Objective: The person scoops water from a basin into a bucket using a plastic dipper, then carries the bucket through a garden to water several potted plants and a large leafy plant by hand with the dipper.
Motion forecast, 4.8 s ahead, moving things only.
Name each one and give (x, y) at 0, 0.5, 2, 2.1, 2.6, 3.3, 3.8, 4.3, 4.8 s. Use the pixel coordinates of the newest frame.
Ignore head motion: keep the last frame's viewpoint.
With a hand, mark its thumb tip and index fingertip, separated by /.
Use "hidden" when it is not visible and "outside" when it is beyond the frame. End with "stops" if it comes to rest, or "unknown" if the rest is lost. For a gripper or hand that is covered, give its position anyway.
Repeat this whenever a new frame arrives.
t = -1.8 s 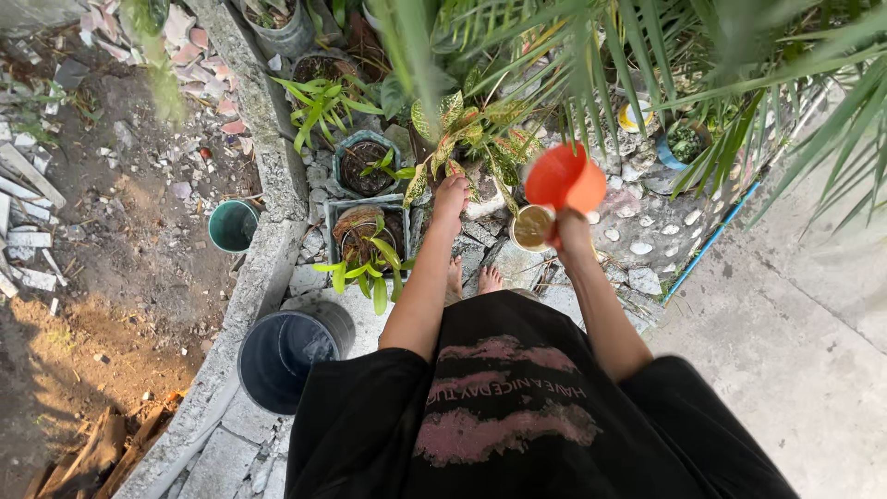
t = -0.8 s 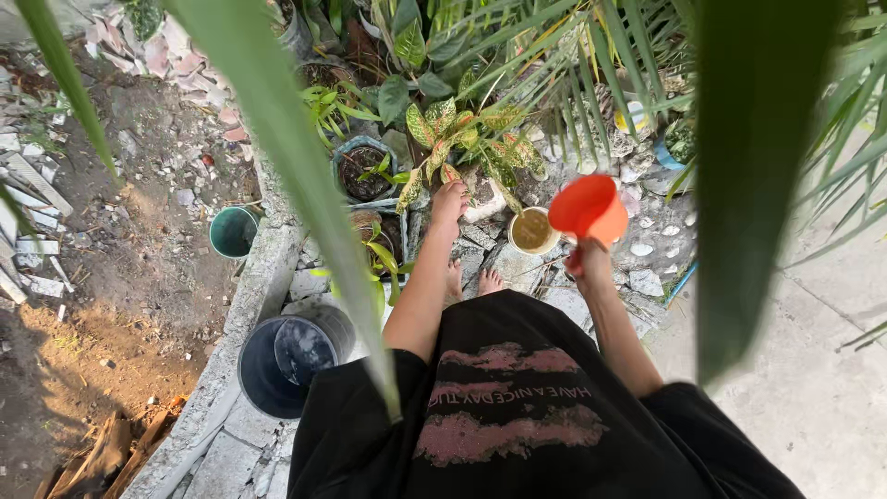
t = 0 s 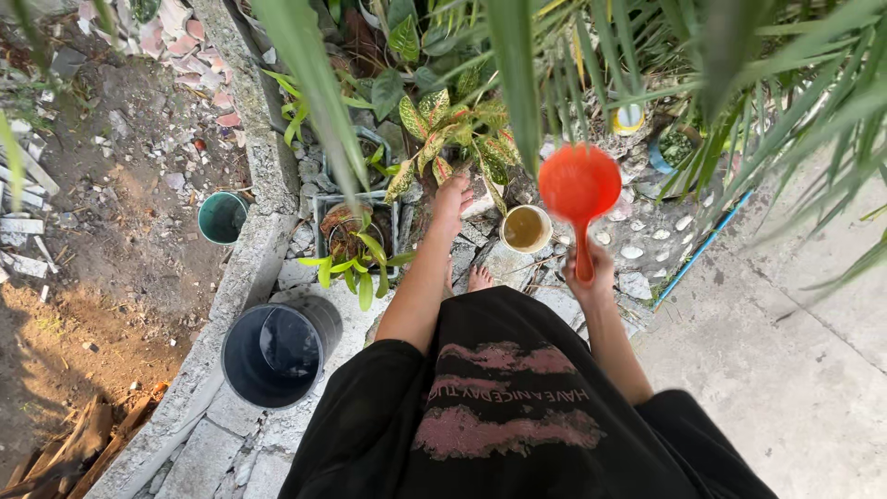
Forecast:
orange plastic dipper: (579, 186) (581, 186) (299, 360) (297, 351) (306, 342) (302, 344) (385, 265) (394, 151) (401, 81)
left hand: (461, 175)/(465, 172) (471, 187)/(473, 183) (307, 400)/(308, 388) (308, 394)/(306, 386) (320, 396)/(315, 387) (282, 358)/(271, 353) (353, 272)/(351, 255) (365, 149)/(357, 142) (352, 120)/(352, 122)
right hand: (591, 238)/(581, 235) (551, 221)/(555, 208) (339, 387)/(329, 373) (330, 376)/(322, 359) (321, 354)/(329, 358) (362, 369)/(349, 353) (431, 326)/(419, 313) (415, 197)/(415, 197) (442, 132)/(437, 137)

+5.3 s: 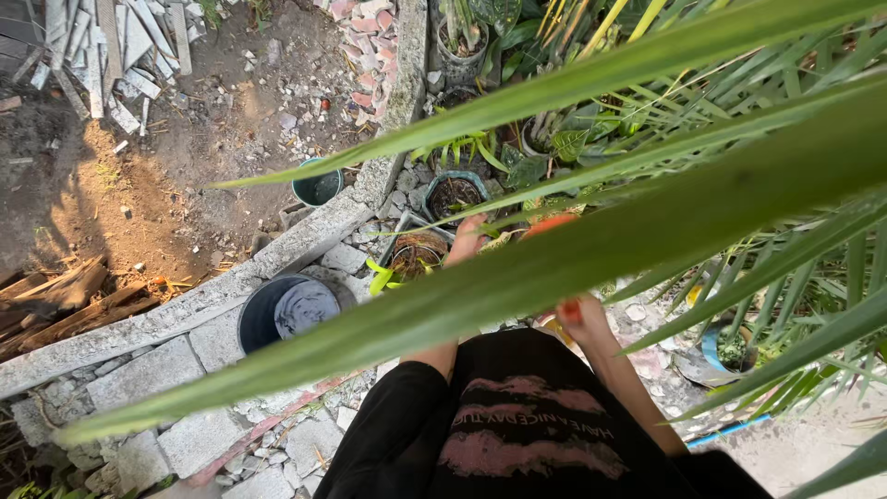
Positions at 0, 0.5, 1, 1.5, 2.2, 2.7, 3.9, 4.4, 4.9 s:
orange plastic dipper: (553, 230) (548, 148) (564, 237) (593, 104) (420, 284) (311, 310) (332, 312) (447, 231) (491, 154)
left hand: (487, 212)/(486, 214) (484, 204)/(482, 210) (477, 211)/(482, 209) (485, 210)/(484, 205) (434, 311)/(439, 310) (329, 362)/(316, 356) (313, 329)/(314, 316) (418, 241)/(413, 230) (435, 227)/(429, 217)
right hand: (571, 284)/(563, 288) (550, 188)/(541, 185) (574, 282)/(570, 286) (541, 179)/(553, 170) (462, 333)/(454, 323) (353, 329)/(342, 312) (373, 376)/(372, 346) (477, 287)/(475, 271) (510, 202)/(512, 206)

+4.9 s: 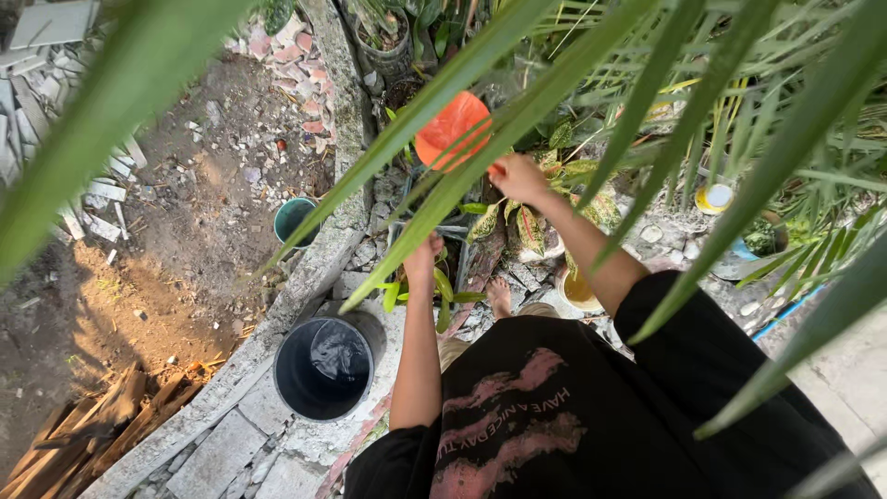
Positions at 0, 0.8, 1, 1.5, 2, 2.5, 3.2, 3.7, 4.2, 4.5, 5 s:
orange plastic dipper: (453, 133) (457, 198) (448, 112) (453, 210) (447, 174) (380, 243) (328, 351) (356, 345) (328, 380) (303, 409) (210, 441)
left hand: (425, 225)/(417, 217) (420, 223)/(406, 216) (422, 216)/(402, 210) (418, 232)/(411, 231) (410, 242)/(405, 237) (389, 302)/(393, 292) (350, 394)/(352, 392) (360, 397)/(350, 390) (357, 423)/(350, 414) (304, 428)/(294, 417) (184, 432)/(181, 409)
right hand: (488, 174)/(492, 177) (503, 216)/(504, 219) (503, 142)/(496, 144) (499, 253)/(496, 239) (491, 197)/(497, 193) (450, 254)/(448, 250) (379, 356)/(379, 349) (368, 359)/(372, 358) (369, 388)/(366, 383) (354, 432)/(349, 419) outside/(254, 488)

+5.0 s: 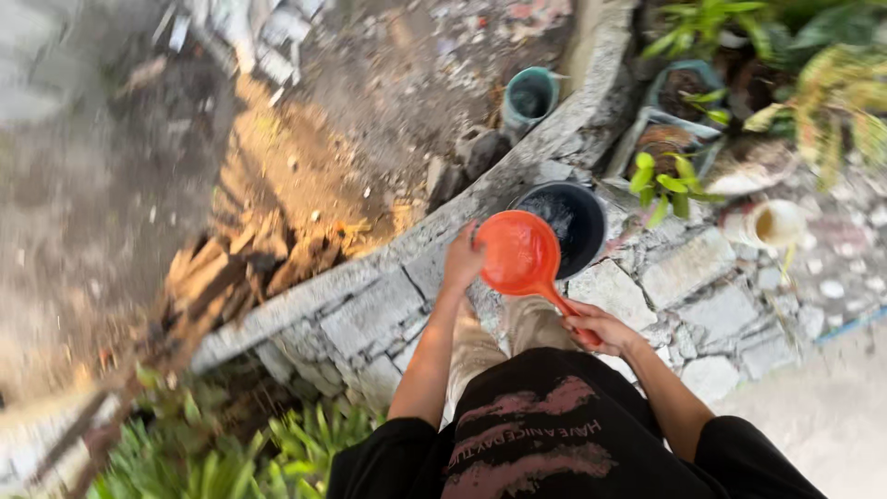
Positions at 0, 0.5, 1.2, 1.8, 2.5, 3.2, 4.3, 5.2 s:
orange plastic dipper: (517, 254) (550, 179) (671, 137) outside outside outside outside outside
left hand: (484, 244)/(474, 224) (517, 145)/(528, 127) (649, 97)/(671, 86) outside outside outside outside outside
right hand: (571, 323)/(555, 303) (569, 264)/(561, 236) (643, 212)/(642, 195) (768, 39)/(751, 29) outside outside outside outside

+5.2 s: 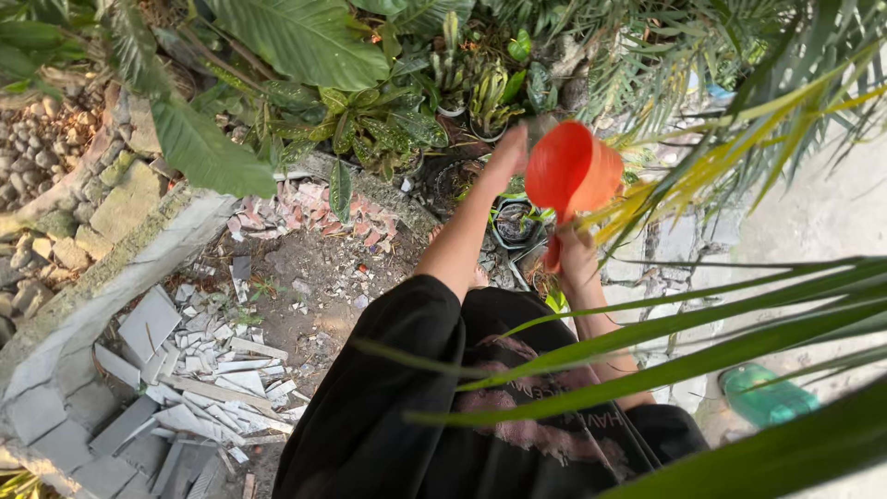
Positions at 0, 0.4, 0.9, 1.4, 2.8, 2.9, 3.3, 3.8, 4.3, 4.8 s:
orange plastic dipper: (572, 169) (590, 173) (588, 227) (594, 184) (541, 252) (546, 263) (529, 295) (510, 351) (537, 389) (562, 409)
left hand: (525, 125)/(527, 125) (481, 98)/(492, 102) (473, 165)/(476, 171) (464, 164)/(466, 162) (465, 255)/(461, 249) (466, 269)/(463, 261) (475, 282)/(476, 274) (466, 326)/(476, 319) (511, 362)/(511, 352) (530, 385)/(524, 367)
right hand: (561, 224)/(557, 231) (602, 255)/(593, 255) (576, 241)/(571, 240) (606, 256)/(598, 250) (570, 318)/(558, 299) (578, 334)/(564, 314) (560, 364)/(547, 342) (538, 418)/(531, 396) (549, 458)/(544, 436) (562, 469)/(559, 451)

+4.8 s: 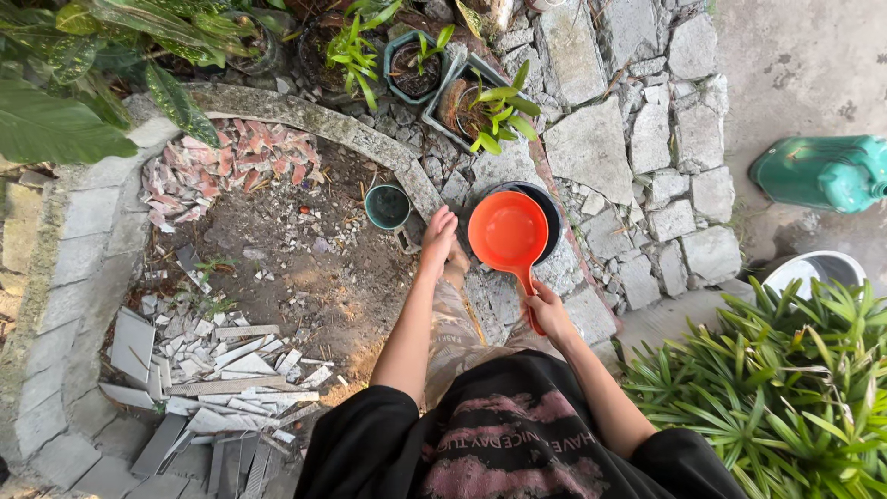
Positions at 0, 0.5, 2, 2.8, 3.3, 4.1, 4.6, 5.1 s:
orange plastic dipper: (507, 231) (538, 244) (535, 216) (529, 214) (514, 204) (409, 176) (373, 147) (260, 88)
large black plastic bucket: (527, 219) (527, 219) (527, 212) (531, 210) (514, 211) (420, 187) (371, 143) (266, 93)
left hand: (453, 217)/(446, 204) (478, 239)/(462, 233) (488, 218)/(480, 219) (500, 218)/(484, 197) (487, 225)/(460, 213) (403, 232)/(364, 223) (367, 209)/(330, 202) (298, 170)/(253, 165)
right hand: (528, 297)/(522, 280) (555, 283)/(549, 273) (548, 240)/(546, 233) (543, 242)/(538, 231) (533, 233)/(531, 216) (449, 213)/(442, 190) (414, 181)/(401, 155) (346, 107)/(332, 99)

